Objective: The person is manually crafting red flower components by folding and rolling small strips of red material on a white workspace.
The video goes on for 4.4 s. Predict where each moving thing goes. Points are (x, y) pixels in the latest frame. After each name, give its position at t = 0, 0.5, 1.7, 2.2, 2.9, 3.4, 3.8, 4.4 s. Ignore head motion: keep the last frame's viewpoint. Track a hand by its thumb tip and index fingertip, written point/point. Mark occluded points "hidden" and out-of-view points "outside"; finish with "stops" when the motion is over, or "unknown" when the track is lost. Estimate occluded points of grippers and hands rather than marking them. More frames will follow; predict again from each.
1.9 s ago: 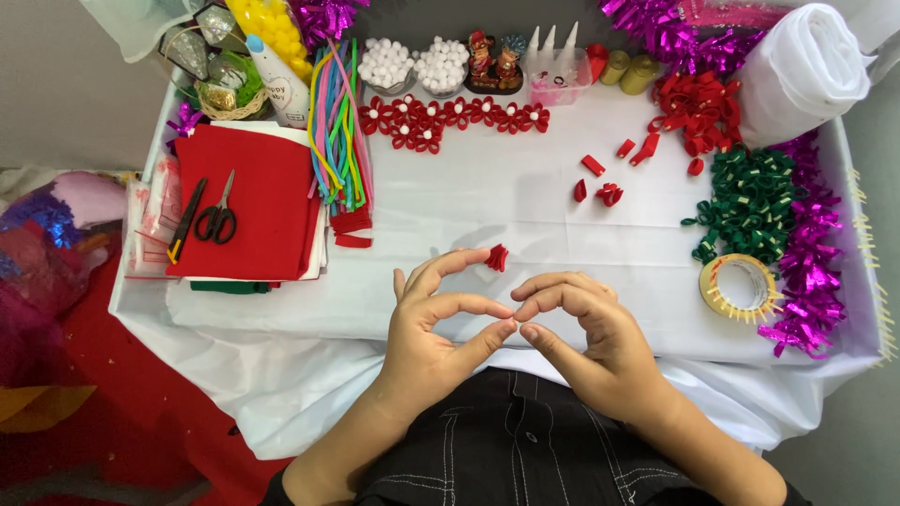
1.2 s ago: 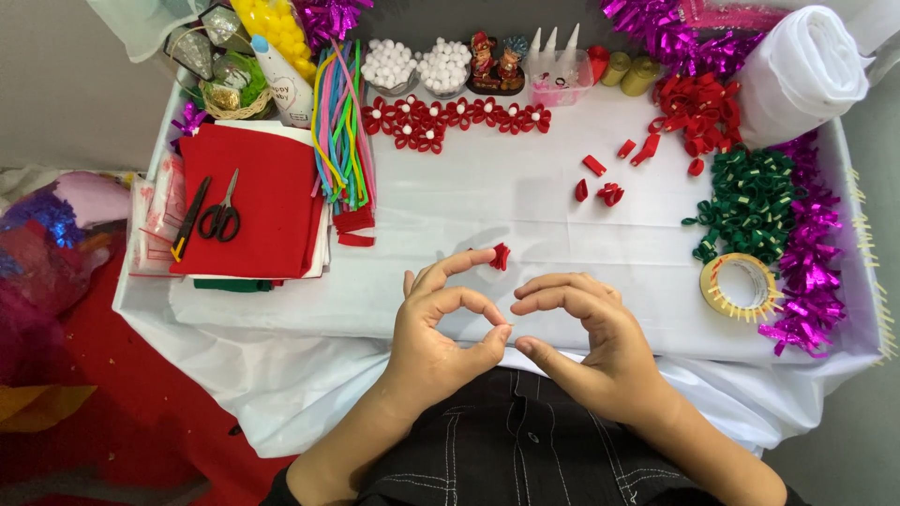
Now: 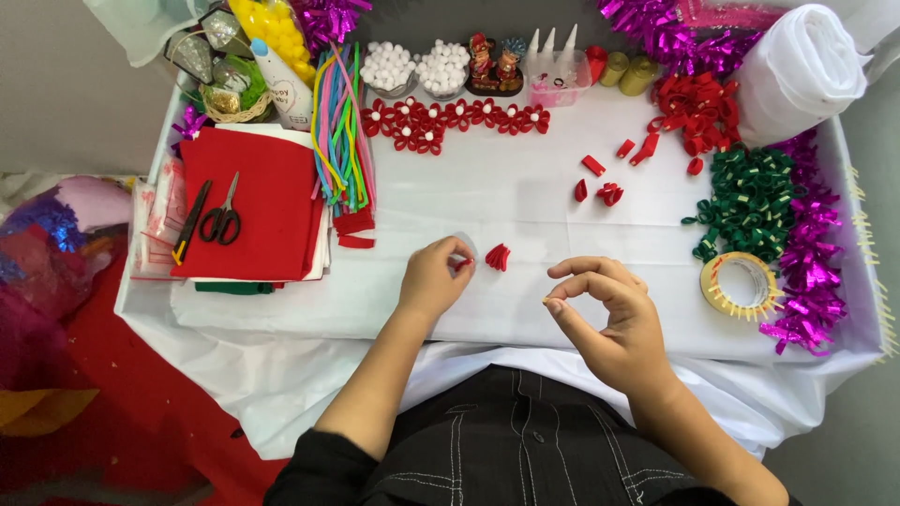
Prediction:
single folded red felt petal: (460, 264) (523, 304) (543, 328) (548, 322) (534, 323) (538, 320) (520, 333) (525, 354)
small piece of double-sided tape: (546, 299) (532, 314) (537, 347) hidden hidden hidden hidden hidden
left hand: (472, 268)/(470, 258) (539, 306)/(532, 293) (546, 358)/(534, 335) (538, 347)/(540, 337) (526, 336)/(528, 320) (523, 331)/(520, 315) (522, 354)/(515, 311) (517, 343)/(516, 340)
right hand: (552, 303)/(551, 307) (538, 316)/(537, 320) (539, 348)/(545, 354) (545, 344)/(559, 350) (532, 338)/(535, 316) (527, 333)/(527, 311) (522, 336)/(525, 320) (521, 343)/(525, 338)

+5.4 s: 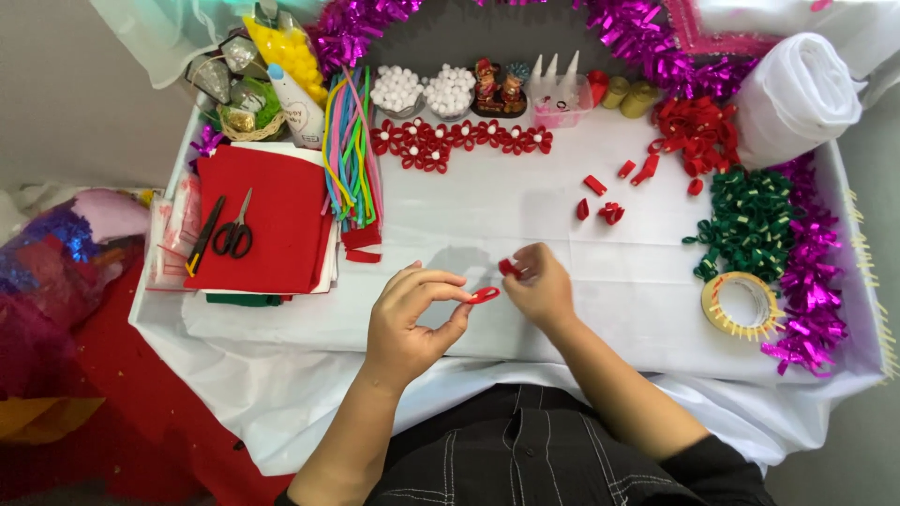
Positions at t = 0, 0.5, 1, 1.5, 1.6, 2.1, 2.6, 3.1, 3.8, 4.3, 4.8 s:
red felt petal cluster: (509, 267) (540, 288) (549, 275) (539, 278) (538, 277) (530, 283) (519, 283) (526, 296) stops
single folded red felt petal: (482, 295) (527, 300) (537, 295) hidden hidden hidden hidden hidden hidden hidden hidden
left hand: (469, 302)/(469, 300) (509, 292)/(508, 296) (515, 290)/(515, 293) (514, 282)/(513, 287) (514, 281)/(511, 287) (514, 283)/(510, 287) (510, 286)/(510, 275) (519, 299)/(508, 291) (522, 305)/(507, 287) (528, 307)/(524, 278) (522, 297)/(520, 281)
right hand: (509, 280)/(519, 259) (547, 303)/(551, 285) (559, 289)/(559, 269) (548, 287)/(548, 270) (547, 285)/(545, 270) (538, 292)/(533, 276) (523, 296)/(532, 278) (532, 322)/(533, 293) (521, 321)/(541, 297) (532, 323)/(539, 311) (530, 311)/(540, 316)

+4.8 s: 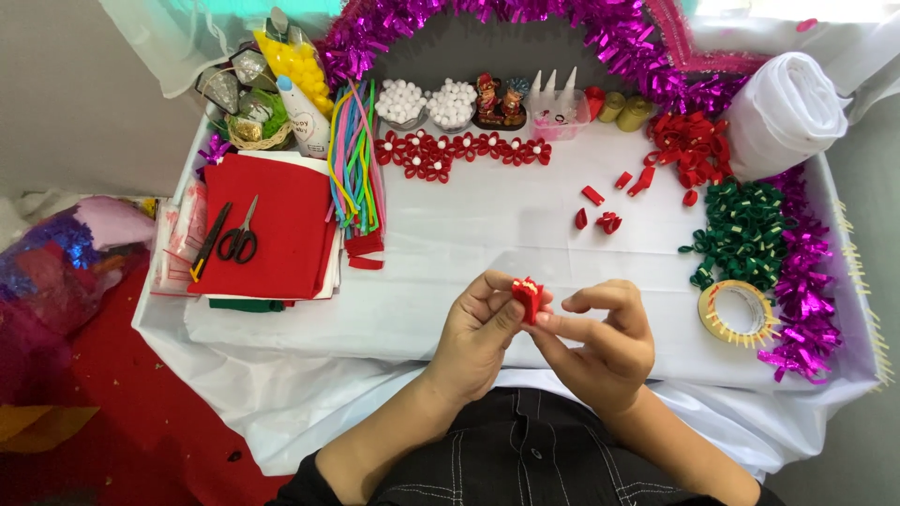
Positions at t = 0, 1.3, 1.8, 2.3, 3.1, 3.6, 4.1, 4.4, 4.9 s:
red felt petal cluster: (527, 299) (532, 304) (526, 312) (531, 306) (528, 298) (530, 296) (529, 294) (530, 294) (510, 289)
left hand: (521, 300)/(519, 285) (542, 314)/(539, 286) (541, 327)/(533, 296) (528, 308)/(525, 288) (509, 300)/(504, 278) (526, 320)/(516, 282) (509, 304)/(513, 274) (504, 301)/(512, 274) (505, 287)/(510, 268)
right hand: (530, 313)/(539, 317) (537, 324)/(542, 288) (537, 342)/(539, 301) (536, 323)/(551, 274) (540, 312)/(556, 283) (549, 301)/(554, 286) (549, 300)/(553, 284) (550, 300)/(553, 286) (543, 315)/(543, 298)

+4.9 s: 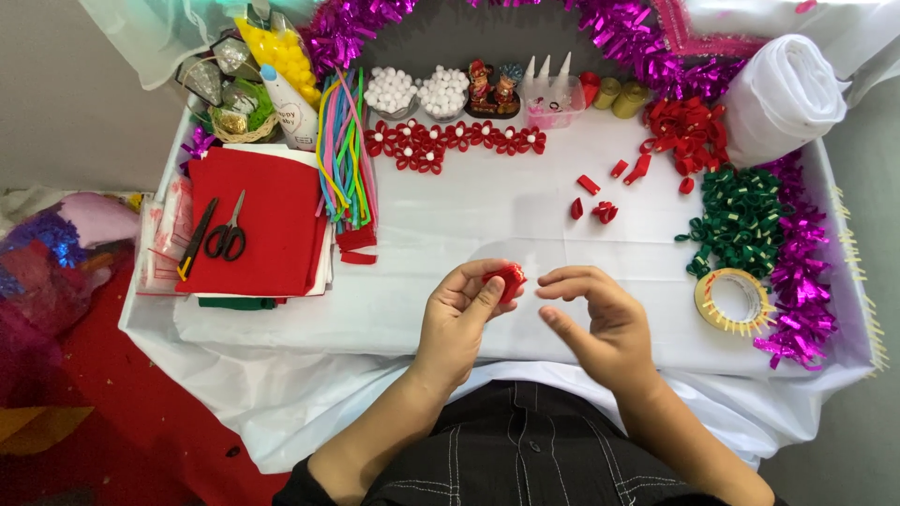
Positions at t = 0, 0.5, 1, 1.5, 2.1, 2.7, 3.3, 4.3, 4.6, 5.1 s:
red felt petal cluster: (506, 282) (487, 285) (484, 291) (474, 296) (473, 299) (468, 299) (465, 298) (500, 269) (493, 274) (481, 281)
thin strip of double-sided tape: hidden hidden hidden hidden hidden hidden hidden (592, 233) (554, 256) (533, 279)
left hand: (501, 281)/(506, 262) (475, 281)/(484, 268) (473, 287)/(479, 274) (463, 293)/(468, 280) (464, 296)/(468, 283) (460, 295)/(464, 283) (457, 294)/(460, 281) (522, 258)/(517, 268) (542, 265)/(540, 263) (520, 274)/(517, 278)
right hand: (541, 309)/(540, 292) (729, 271)/(743, 255) (784, 319)/(790, 311) (772, 304)/(776, 295) (772, 302)/(776, 292) (779, 304)/(775, 289) (786, 317)/(761, 293) (610, 261)/(637, 215) (572, 273)/(593, 238) (676, 225)/(708, 195)

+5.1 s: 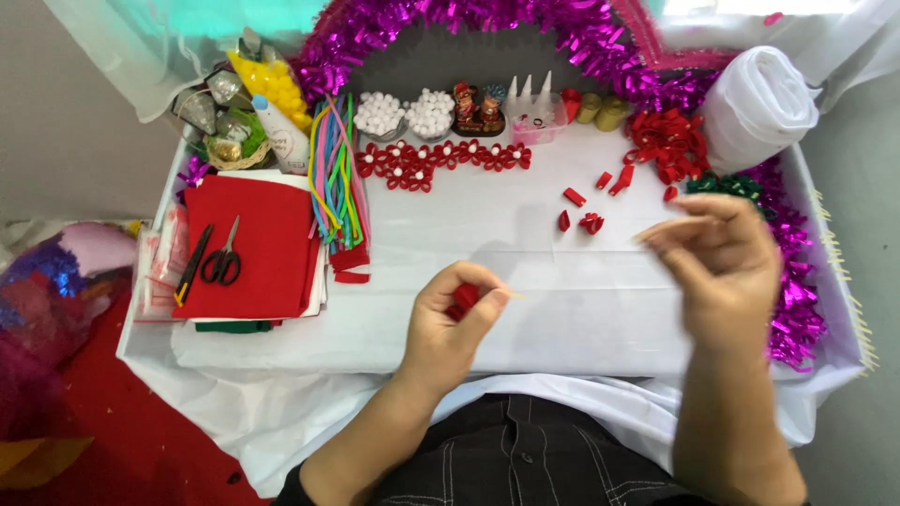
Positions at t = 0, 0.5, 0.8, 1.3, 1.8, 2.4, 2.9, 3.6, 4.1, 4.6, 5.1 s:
red felt petal cluster: (464, 299) (440, 304) (440, 303) (453, 305) (470, 322) (480, 336) (479, 337) (478, 340) (498, 318) (498, 309) (483, 302)
thin strip of double-sided tape: (515, 295) (474, 296) (474, 294) (500, 296) (526, 294) (527, 290) (525, 288) (547, 297) (540, 319) (537, 321) (514, 303)
left hand: (502, 291)/(499, 295) (460, 294)/(462, 301) (460, 292)/(462, 299) (485, 296)/(486, 299) (508, 306)/(517, 295) (506, 311)/(518, 293) (507, 312)/(517, 294) (510, 332)/(509, 290) (495, 323)/(496, 274) (505, 326)/(504, 283) (488, 312)/(480, 297)
right hand: (652, 238)/(679, 208) (713, 277)/(729, 262) (714, 282)/(732, 268) (658, 254)/(679, 244) (533, 301)/(537, 296) (534, 297)/(534, 293) (529, 295)/(525, 293) (561, 299)/(548, 302) (552, 324)/(538, 322) (538, 326)/(535, 318) (537, 309)/(517, 304)

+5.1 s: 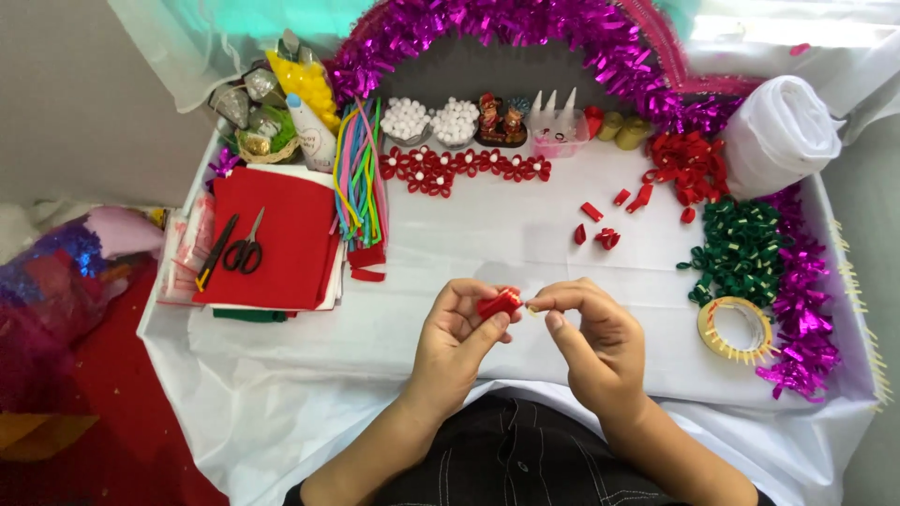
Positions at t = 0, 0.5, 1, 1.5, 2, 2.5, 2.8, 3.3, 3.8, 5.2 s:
red felt petal cluster: (499, 305) (507, 301) (524, 314) (523, 317) (528, 322) (526, 323) (527, 322) (525, 324) (538, 341) (551, 339)
thin strip of double-sided tape: (532, 308) (551, 307) (545, 307) (540, 313) (545, 319) (544, 318) (544, 316) (540, 321) (554, 326) (563, 317)
left hand: (504, 315)/(496, 300) (515, 316)/(500, 299) (531, 323)/(525, 312) (526, 323)/(524, 317) (532, 327)/(531, 326) (533, 328)/(531, 327) (533, 328)/(531, 326) (530, 331)/(528, 332) (525, 346)/(525, 346) (550, 383)/(527, 328)
right hand: (554, 315)/(535, 309) (558, 320)/(551, 306) (557, 311)/(554, 313) (561, 330)/(558, 309) (550, 317)/(557, 319) (546, 313)/(557, 319) (547, 312)/(555, 317) (560, 319)/(573, 299) (535, 359)/(561, 346) (553, 354)/(571, 327)

